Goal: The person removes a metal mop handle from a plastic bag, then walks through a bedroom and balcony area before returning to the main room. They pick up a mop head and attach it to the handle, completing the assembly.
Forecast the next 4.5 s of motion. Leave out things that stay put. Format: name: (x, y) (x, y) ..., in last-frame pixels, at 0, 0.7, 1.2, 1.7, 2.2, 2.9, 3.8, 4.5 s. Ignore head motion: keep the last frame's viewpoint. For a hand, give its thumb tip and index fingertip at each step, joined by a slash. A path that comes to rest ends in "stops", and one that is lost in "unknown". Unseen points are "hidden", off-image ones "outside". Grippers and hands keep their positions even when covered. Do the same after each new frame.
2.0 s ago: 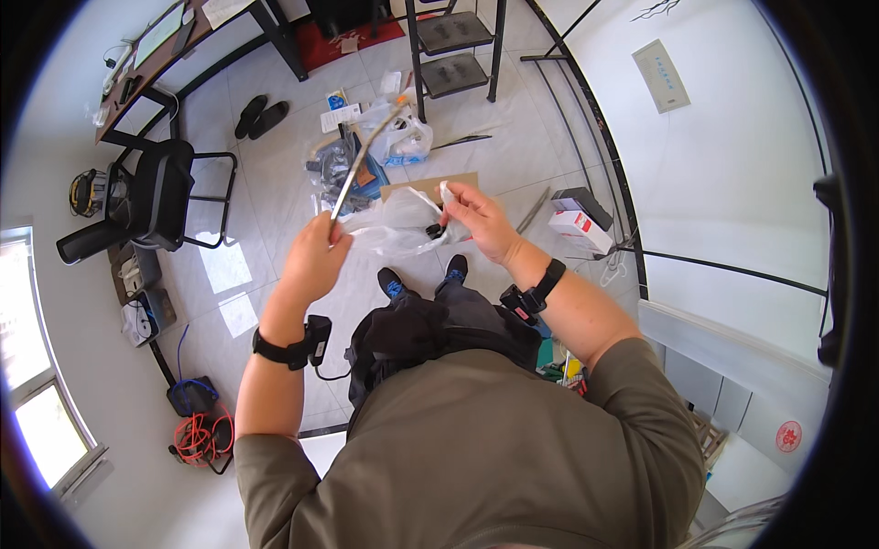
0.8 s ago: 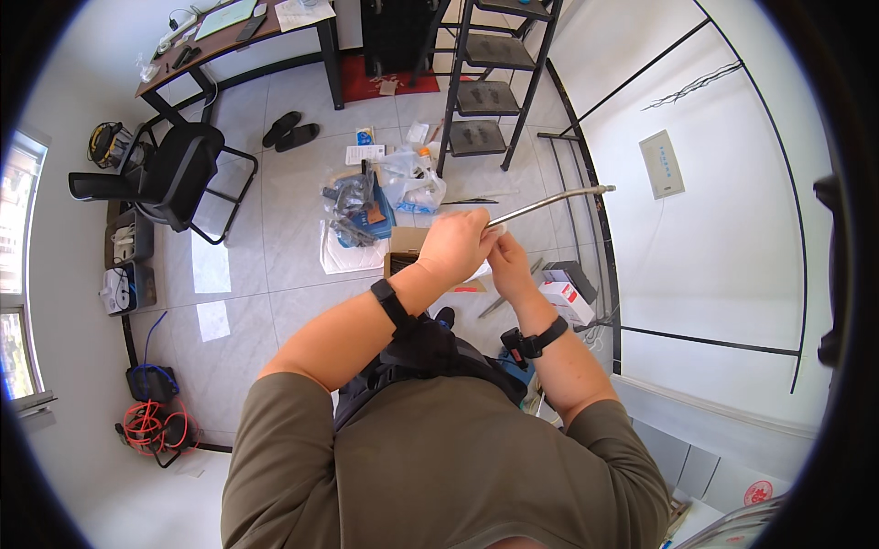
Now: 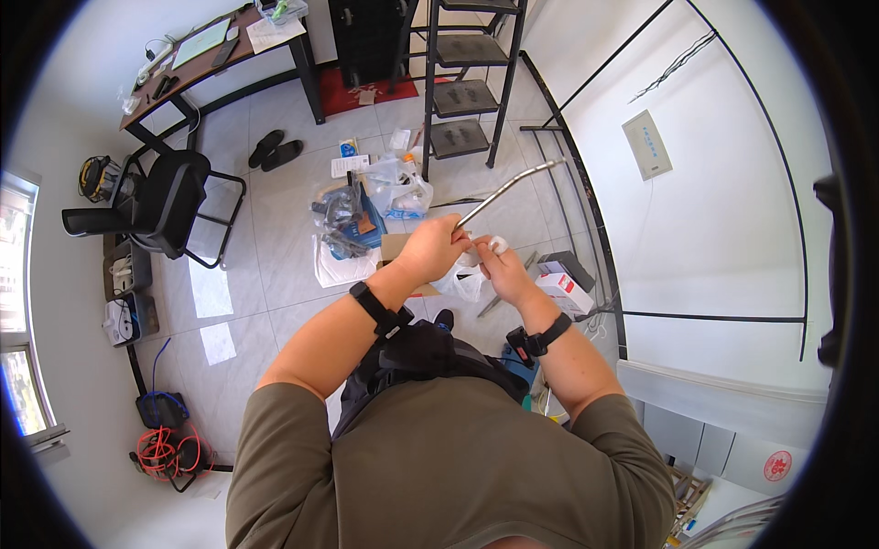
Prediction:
bent metal rod: (503, 189) (505, 196) (477, 170) (407, 122) (349, 98) (377, 114) (444, 140) (338, 191)
translucent white plastic bag: (463, 277) (462, 269) (454, 267) (433, 242) (413, 229) (414, 228) (417, 265) (444, 267)
left hand: (469, 244)/(452, 240) (478, 258)/(455, 241) (462, 242)/(447, 230) (434, 202)/(410, 202) (392, 162)/(380, 166) (389, 173)/(375, 178) (453, 204)/(438, 205) (337, 229)/(329, 238)
right hand: (482, 242)/(473, 250) (487, 223)/(482, 230) (478, 237)/(478, 240) (475, 235)/(466, 252) (490, 213)/(481, 228) (482, 184)/(485, 207) (402, 229)/(406, 216) (458, 245)/(465, 253)

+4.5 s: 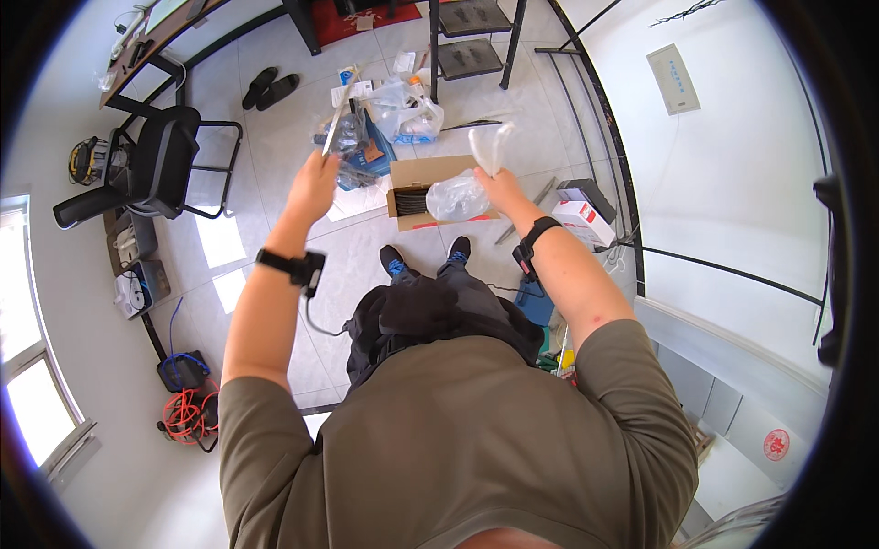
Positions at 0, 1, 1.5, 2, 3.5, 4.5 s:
bent metal rod: (335, 121) (314, 267) (333, 245) (336, 238) (229, 173) (229, 198)
translucent white plastic bag: (460, 195) (480, 209) (487, 216) (458, 216) (474, 196) (474, 196)
left hand: (338, 162)/(329, 173) (303, 293)/(299, 296) (318, 269)/(312, 273) (318, 260)/(313, 264) (216, 200)/(216, 206) (212, 220)/(212, 221)
right hand: (476, 172)/(484, 180) (498, 197)/(506, 202) (506, 207)/(510, 207) (492, 202)/(491, 204) (414, 221)/(425, 228) (391, 182)/(402, 189)

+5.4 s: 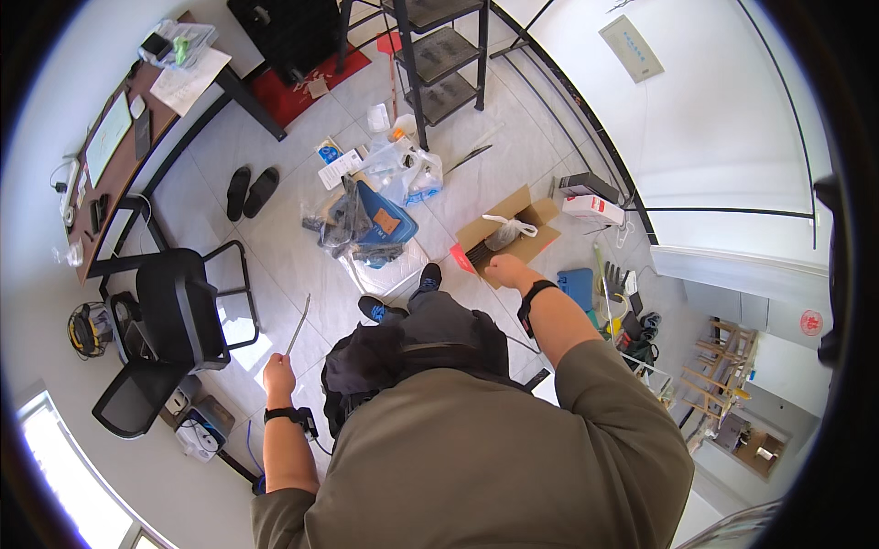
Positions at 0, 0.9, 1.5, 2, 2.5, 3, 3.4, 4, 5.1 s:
bent metal rod: (298, 328) (310, 297) (425, 278) (528, 261) (538, 225) (561, 198) (590, 190) (595, 188) (590, 162)
left hand: (287, 355)/(284, 359) (297, 286)/(294, 285) (374, 257)/(367, 252) (517, 252)/(511, 257) (534, 208)/(524, 210) (567, 194)/(550, 189) (593, 179)/(588, 175) (603, 173)/(597, 170) (582, 149)/(571, 150)
right hand: (486, 272)/(492, 273) (505, 331)/(508, 333) (547, 401)/(545, 404) (577, 399)/(572, 402) (609, 376)/(603, 382) (608, 351)/(602, 358) (614, 345)/(606, 350) (619, 337)/(612, 341) (639, 302)/(636, 307)

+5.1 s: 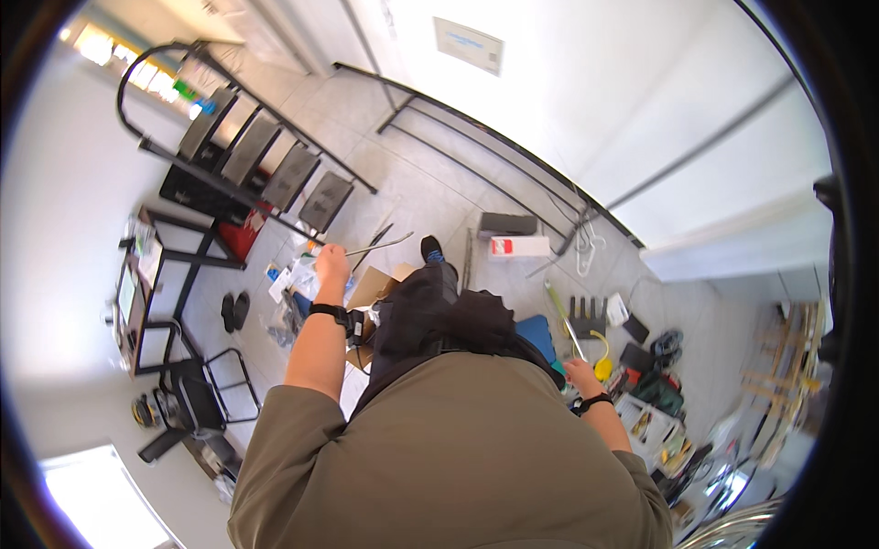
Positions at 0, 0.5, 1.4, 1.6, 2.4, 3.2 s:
bent metal rod: (374, 247) (360, 154) (285, 41) (268, 43) (224, 51) (220, 62)
left hand: (340, 246)/(342, 249) (330, 164)/(338, 167) (272, 44)/(273, 48) (262, 33)/(263, 37) (217, 54)/(219, 57) (210, 63)/(210, 66)
right hand: (564, 365)/(565, 370) (538, 213)/(540, 218) (303, 50)/(301, 48) (279, 51)/(284, 53) (232, 16)/(232, 17) outside

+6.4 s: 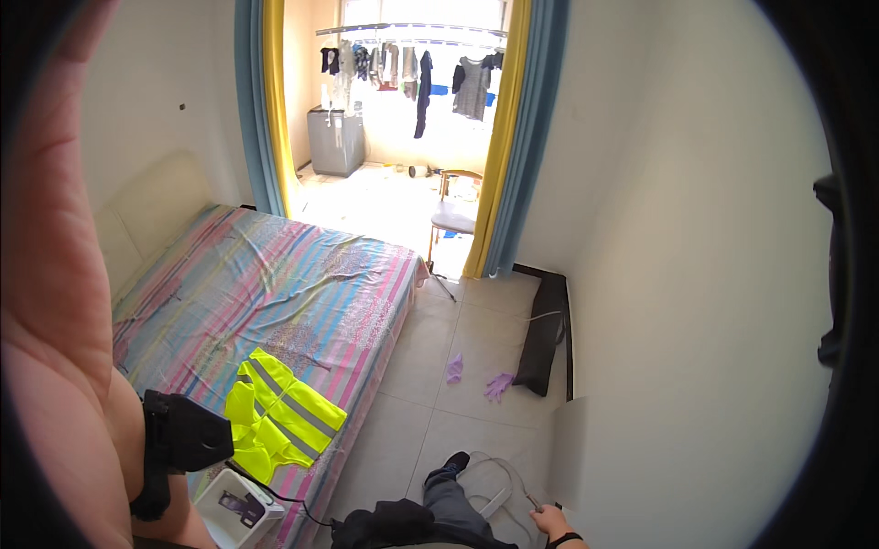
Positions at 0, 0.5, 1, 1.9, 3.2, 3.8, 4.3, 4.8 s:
bent metal rod: (533, 504) (540, 379) (535, 317) (510, 244) (454, 177) (442, 192) (443, 188) (443, 184)
right hand: (531, 512)/(539, 510) (538, 384)/(546, 388) (533, 321)/(538, 327) (510, 246)/(515, 250) (456, 177)/(458, 183) (443, 191)/(445, 196) (443, 187)/(443, 190) (442, 184)/(442, 184)

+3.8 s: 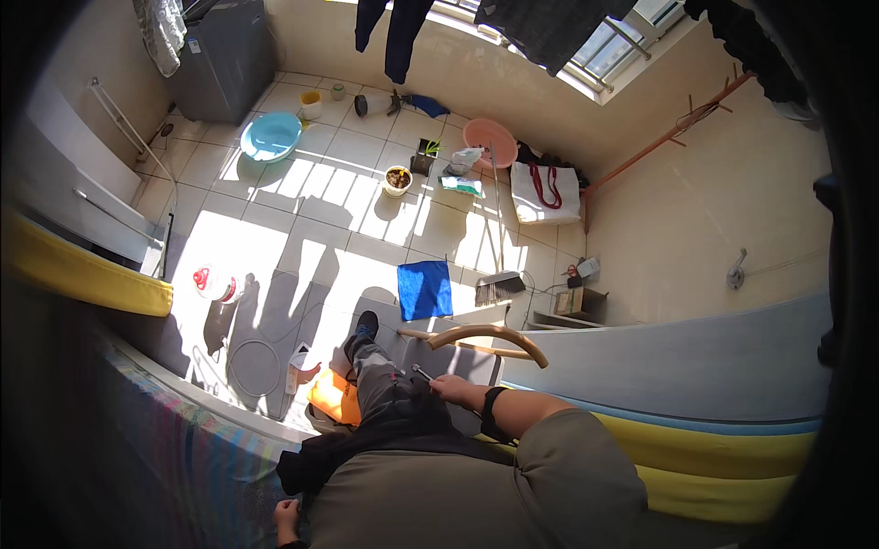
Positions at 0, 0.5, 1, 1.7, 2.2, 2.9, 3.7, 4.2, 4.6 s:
bent metal rod: (424, 375) (428, 357) (429, 335) (416, 305) (423, 321) (415, 351) (311, 324) (215, 257) (224, 287)
left hand: (296, 499)/(292, 503) (215, 346)/(212, 349) (238, 251)/(231, 253) (233, 189)/(225, 196) (304, 162)/(304, 159) (421, 163)/(419, 161) (458, 190)/(460, 189) (444, 264)/(449, 265) (427, 304)/(433, 302)
right hand: (427, 382)/(432, 392) (429, 365)/(427, 376) (427, 347)/(427, 346) (408, 315)/(404, 320) (414, 328)/(408, 330) (405, 353)/(388, 351) (303, 307)/(305, 304) (221, 241)/(224, 240) (219, 271)/(221, 267)

